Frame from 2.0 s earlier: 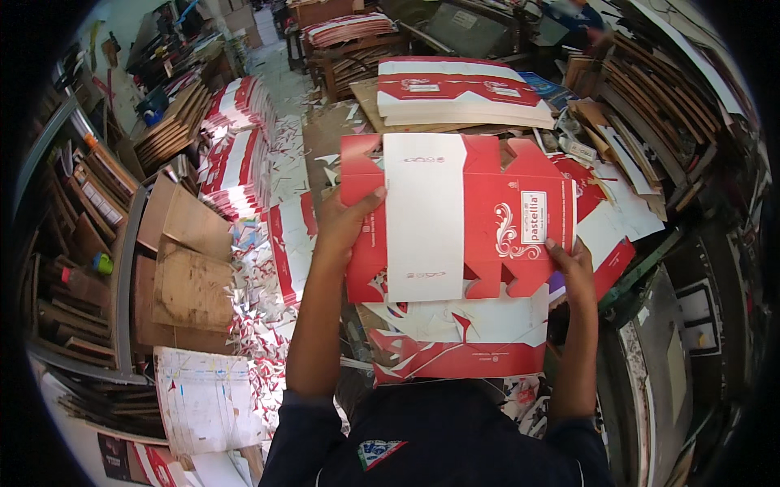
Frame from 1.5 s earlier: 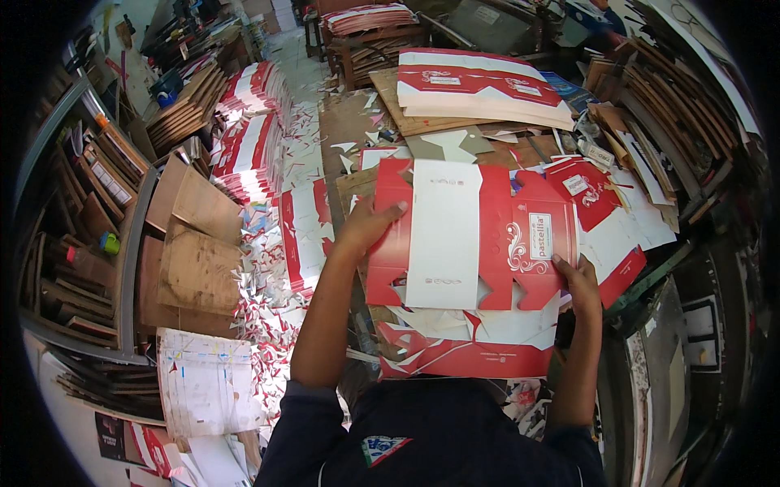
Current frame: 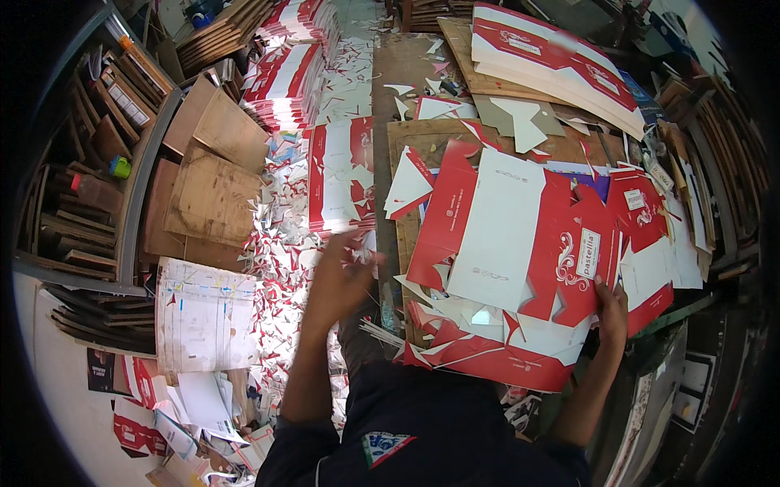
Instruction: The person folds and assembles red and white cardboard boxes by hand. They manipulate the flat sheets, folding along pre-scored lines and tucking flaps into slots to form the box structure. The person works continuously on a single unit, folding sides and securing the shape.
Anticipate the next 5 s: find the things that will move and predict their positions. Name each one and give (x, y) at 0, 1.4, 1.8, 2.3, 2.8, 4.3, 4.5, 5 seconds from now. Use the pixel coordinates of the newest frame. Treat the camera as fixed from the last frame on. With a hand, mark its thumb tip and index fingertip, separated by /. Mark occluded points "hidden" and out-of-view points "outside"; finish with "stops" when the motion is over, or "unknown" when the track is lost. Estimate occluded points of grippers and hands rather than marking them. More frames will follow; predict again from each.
stack of red and white box blanks: (518, 237) (526, 233) (524, 234) (521, 230) (530, 223) (516, 237) (513, 237) (561, 231)
left hand: (371, 260)/(353, 234) (439, 262)/(443, 255) (446, 258)/(446, 240) (450, 243)/(417, 206) (466, 282)/(456, 204) (364, 280)/(368, 260) (376, 230)/(358, 192) (446, 229)/(426, 178)
right hand: (599, 279)/(595, 272) (592, 278)/(591, 274) (598, 278)/(593, 273) (596, 277)/(595, 276) (598, 275)/(595, 273) (594, 277)/(591, 273) (600, 274)/(597, 267) (636, 315)/(641, 291)

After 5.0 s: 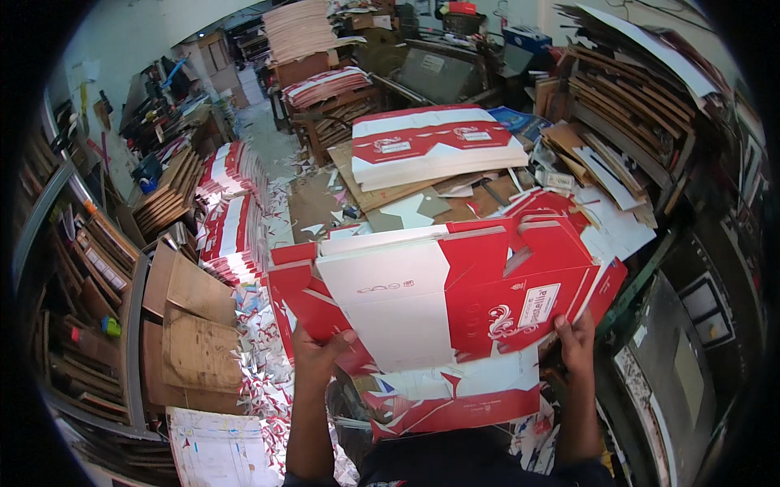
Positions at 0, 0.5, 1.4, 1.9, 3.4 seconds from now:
stack of red and white box blanks: (441, 298) (436, 338) (461, 319) (457, 310) (442, 386)
left hand: (352, 334)/(331, 304) (353, 357)/(333, 323) (454, 325)/(444, 294) (445, 288)/(435, 264) (440, 329)/(430, 304)
right hand: (557, 321)/(559, 297) (537, 336)/(548, 305) (535, 331)/(544, 298) (530, 332)/(544, 311) (460, 323)/(461, 311)

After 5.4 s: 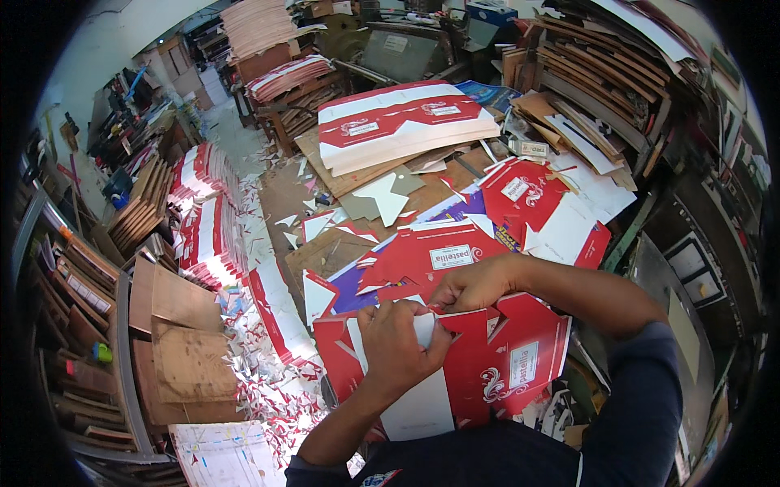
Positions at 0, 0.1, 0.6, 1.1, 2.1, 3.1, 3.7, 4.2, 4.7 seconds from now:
stack of red and white box blanks: (448, 365) (443, 365) (434, 360) (436, 365) (433, 360) (458, 366) (444, 381) (446, 351) (434, 357)
thin stack of red and white box blanks: (548, 219) (548, 219) (548, 219) (548, 219) (548, 219) (548, 219) (548, 219) (551, 223) (583, 188)
left hand: (444, 328)/(422, 311) (442, 321)/(423, 307) (431, 307)/(414, 297) (438, 316)/(421, 298) (437, 311)/(417, 294) (456, 332)/(438, 309) (420, 317)/(410, 308) (421, 296)/(410, 288) (422, 300)/(411, 287)
right hand: (446, 327)/(444, 332) (446, 322)/(446, 327) (410, 159)/(406, 160) (435, 289)/(434, 278) (446, 292)/(445, 299) (446, 324)/(436, 333) (373, 265)/(358, 227) (586, 258)/(597, 265) (629, 198)/(630, 198)

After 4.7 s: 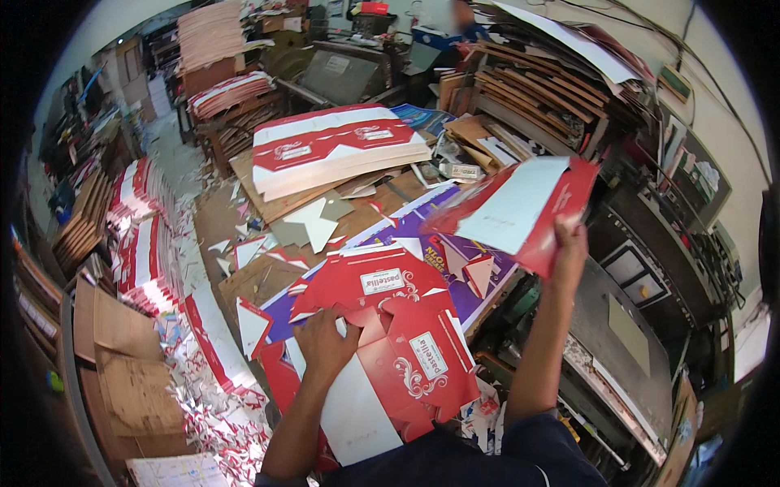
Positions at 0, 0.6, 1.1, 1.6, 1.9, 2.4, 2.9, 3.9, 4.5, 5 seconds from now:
stack of red and white box blanks: (372, 380) (370, 385) (370, 385) (371, 384) (372, 384) (374, 383) (368, 392) (343, 281) (350, 301) (357, 309)
thin stack of red and white box blanks: (514, 209) (483, 128) (361, 296) (369, 388) (376, 387) hidden hidden hidden hidden hidden
left hand: (356, 324)/(344, 312) (282, 281)/(273, 261) (348, 413)/(338, 386) outside/(360, 486) (296, 431)/(266, 413) (301, 422)/(296, 415) (286, 433)/(277, 423) (238, 341)/(218, 320) (262, 343)/(239, 316) (284, 342)/(263, 320)
right hand: (561, 217)/(562, 216) (624, 169)/(628, 149) (379, 205)/(360, 176) (361, 302)/(358, 264) (485, 335)/(494, 327) (462, 360)/(460, 357) (462, 367)/(462, 361) (479, 273)/(493, 242) (468, 308)/(472, 276) (461, 311)/(467, 279)

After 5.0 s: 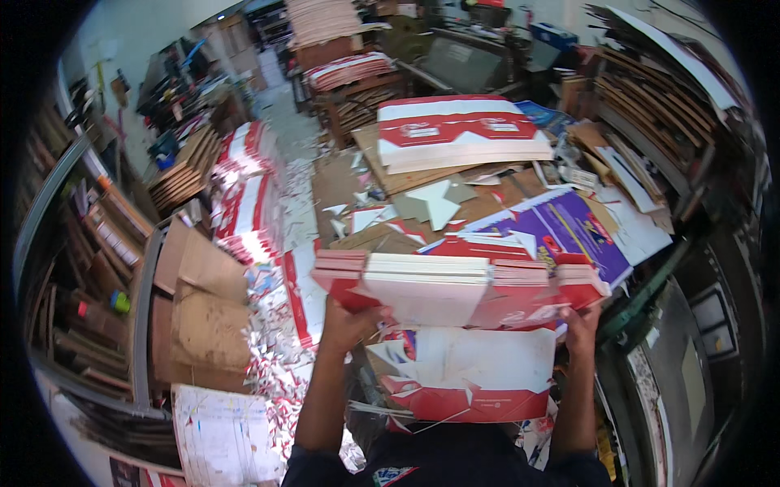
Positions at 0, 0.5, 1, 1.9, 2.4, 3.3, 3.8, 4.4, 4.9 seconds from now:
stack of red and white box blanks: (461, 290) (497, 259) (619, 190) (569, 236) stops
stack of untrimmed red and white box blanks: (463, 359) (463, 359) (463, 359) (474, 324) (474, 325) (406, 294) (374, 292) (370, 284) (367, 288)
left hand: (384, 308)/(368, 284) (406, 249)/(390, 221) (648, 130)/(618, 47) (424, 338)/(404, 319) (432, 342)/(412, 320) (388, 294)/(397, 262) (348, 286)/(298, 215) (309, 295)/(283, 268) (314, 292)/(299, 268)
right hand: (556, 311)/(567, 281) (558, 305)/(566, 291) (629, 258)/(626, 253) (560, 349)/(560, 356) (542, 366)/(542, 359) (537, 305)/(568, 267) (489, 272)/(495, 252) (479, 269)/(485, 244) (507, 280)/(512, 253)

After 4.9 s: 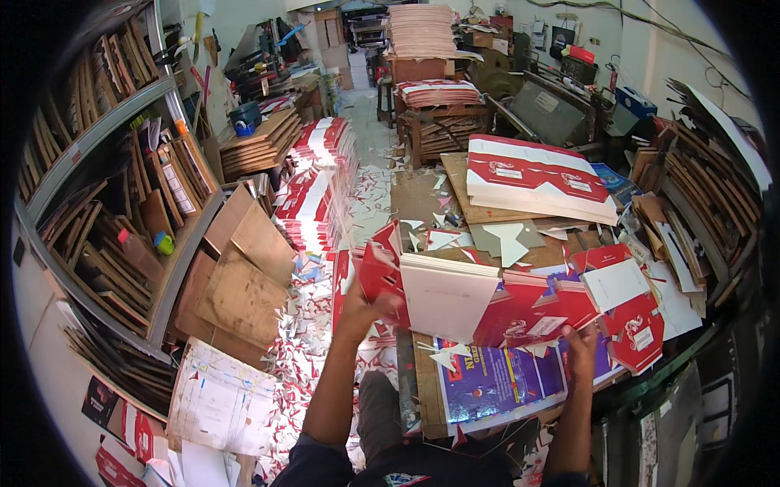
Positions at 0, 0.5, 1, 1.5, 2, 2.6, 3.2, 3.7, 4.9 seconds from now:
stack of untrimmed red and white box blanks: (478, 298) (452, 306) (466, 296) (464, 281) (445, 286) (503, 287) (507, 298) (501, 302) (546, 294)
thin cardboard offcut strip: hidden (355, 202) (313, 249) hidden hidden hidden hidden hidden hidden
left hand: (399, 292)/(387, 266) (368, 229)/(386, 235) (325, 253)/(341, 270) (299, 335)/(263, 339) (430, 272)/(418, 242) (442, 262)/(427, 245) (432, 275)/(411, 253) (429, 275)/(406, 263) (424, 285)/(410, 261)
right hand: (564, 326)/(573, 304) (564, 322)/(575, 303) (570, 324)/(578, 308) (573, 323)/(579, 305) (578, 320)/(587, 302) (610, 314)/(644, 292) (437, 226)/(456, 237) (434, 221)/(452, 233) (588, 299)/(604, 280)

